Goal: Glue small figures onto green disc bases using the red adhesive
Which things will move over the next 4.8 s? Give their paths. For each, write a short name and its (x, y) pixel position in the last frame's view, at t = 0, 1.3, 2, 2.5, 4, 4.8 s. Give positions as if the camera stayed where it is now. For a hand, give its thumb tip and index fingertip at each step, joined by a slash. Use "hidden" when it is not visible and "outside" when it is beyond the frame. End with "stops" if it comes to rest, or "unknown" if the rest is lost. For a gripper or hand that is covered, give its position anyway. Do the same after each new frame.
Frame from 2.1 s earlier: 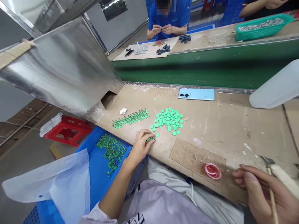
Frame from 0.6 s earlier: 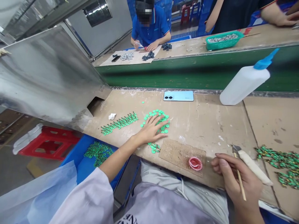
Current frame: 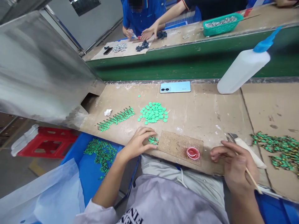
wooden-handled glue applicator: (246, 168) (238, 157) (240, 159) (242, 159) (236, 163) (217, 154)
green disc base: hidden (146, 140) (150, 140) (151, 139) (162, 146) (173, 157)
small bunch of green and brown figures: (154, 141) (154, 132) stops
left hand: (157, 147)/(157, 135) (149, 144)/(151, 138) (148, 141)/(151, 139) (150, 143)/(151, 144) (166, 148)/(165, 143) (173, 155)/(177, 161)
right hand: (237, 155)/(221, 143) (223, 145)/(218, 140) (223, 145)/(217, 141) (225, 146)/(215, 141) (216, 157)/(211, 159) (201, 149)/(199, 155)

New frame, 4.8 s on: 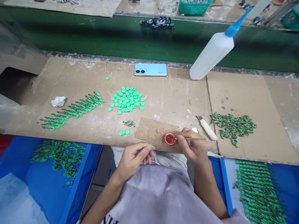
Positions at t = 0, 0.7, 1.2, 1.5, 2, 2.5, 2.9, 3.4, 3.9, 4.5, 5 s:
wooden-handled glue applicator: (191, 139) (188, 138) (201, 143) (200, 153) (200, 177) (199, 176) (197, 177) (211, 193) (201, 185) (194, 190) (202, 186)
green disc base: (152, 148) (149, 149) (152, 152) (154, 154) (159, 156) (160, 157) (160, 158) (160, 157) (161, 158) (161, 158) (164, 161)
left hand: (151, 147)/(155, 151) (154, 150)/(155, 148) (158, 158)/(157, 150) (160, 160)/(158, 152) (162, 161)/(164, 152) (164, 161)/(164, 152) (163, 161)/(165, 154) (164, 161)/(164, 154) (165, 162)/(164, 155) (162, 161)/(166, 155) (165, 165)/(169, 161)
right hand: (177, 136)/(175, 142) (176, 135)/(174, 141) (185, 140)/(181, 143) unknown

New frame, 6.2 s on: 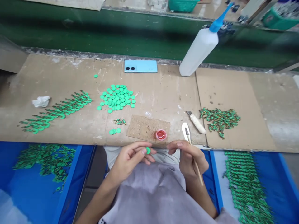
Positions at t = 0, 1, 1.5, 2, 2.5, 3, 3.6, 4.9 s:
wooden-handled glue applicator: (195, 161) (212, 118) (189, 154) (177, 161) (174, 159) (173, 158) (173, 164) (174, 166)
green disc base: (148, 151) (144, 150) (149, 151) (152, 156) (154, 156) (153, 158) (152, 170) (154, 177)
small green and brown figure: hidden hidden (171, 147) (158, 156) (156, 156) (155, 156) (155, 167) (157, 172)
left hand: (151, 150)/(153, 147) (150, 155)/(149, 147) (155, 157)/(157, 146) (156, 161)/(159, 150) (155, 160)/(161, 149) (157, 161)/(159, 156) (158, 177)/(155, 172) (161, 184)/(148, 181)
right hand: (184, 152)/(176, 145) (204, 116)/(200, 117) (171, 152)/(171, 150) (161, 160)/(158, 158) (160, 158)/(157, 160) (158, 160)/(157, 161) (160, 166)/(158, 169) (160, 169)/(157, 172)

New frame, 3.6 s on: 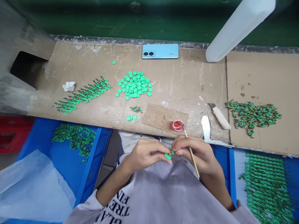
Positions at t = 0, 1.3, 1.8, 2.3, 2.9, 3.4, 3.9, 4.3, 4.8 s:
green disc base: (168, 156) (170, 162) (171, 163) (171, 163) (170, 163) (172, 164) (172, 165) (172, 164) (172, 162)
left hand: (174, 163)/(170, 158) (177, 169)/(165, 165) (174, 165)/(163, 166) (177, 172)/(163, 161) (176, 166)/(164, 167) (179, 171)/(166, 164) (177, 169)/(165, 165) (176, 165)/(157, 167) (179, 169)/(160, 164)
right hand: (177, 153)/(174, 155) (178, 155)/(174, 158) (178, 156)/(174, 157) (178, 157)/(176, 156) (176, 155)/(174, 148) (176, 158)/(178, 155) (176, 158)/(179, 155) (175, 157)/(177, 155) (174, 154)/(176, 152)

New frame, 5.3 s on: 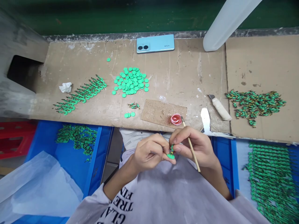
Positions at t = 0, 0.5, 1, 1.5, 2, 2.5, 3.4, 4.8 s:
left hand: (176, 162)/(161, 161) (174, 157)/(168, 163) (176, 160)/(158, 160) (176, 159)/(161, 158) (179, 163)/(165, 158) (174, 156)/(165, 160) (174, 156)/(156, 158) (170, 151)/(157, 157)

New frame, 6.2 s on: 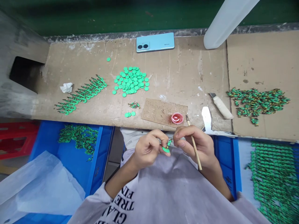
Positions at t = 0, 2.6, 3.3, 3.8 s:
wooden-handled glue applicator: (194, 143) hidden hidden (219, 138)
green disc base: (166, 150) (75, 112) hidden hidden
small green and brown figure: (169, 143) (72, 106) hidden hidden
left hand: (170, 150)/(156, 154) (84, 114)/(88, 109) (135, 121)/(134, 114) (132, 116)/(133, 112)

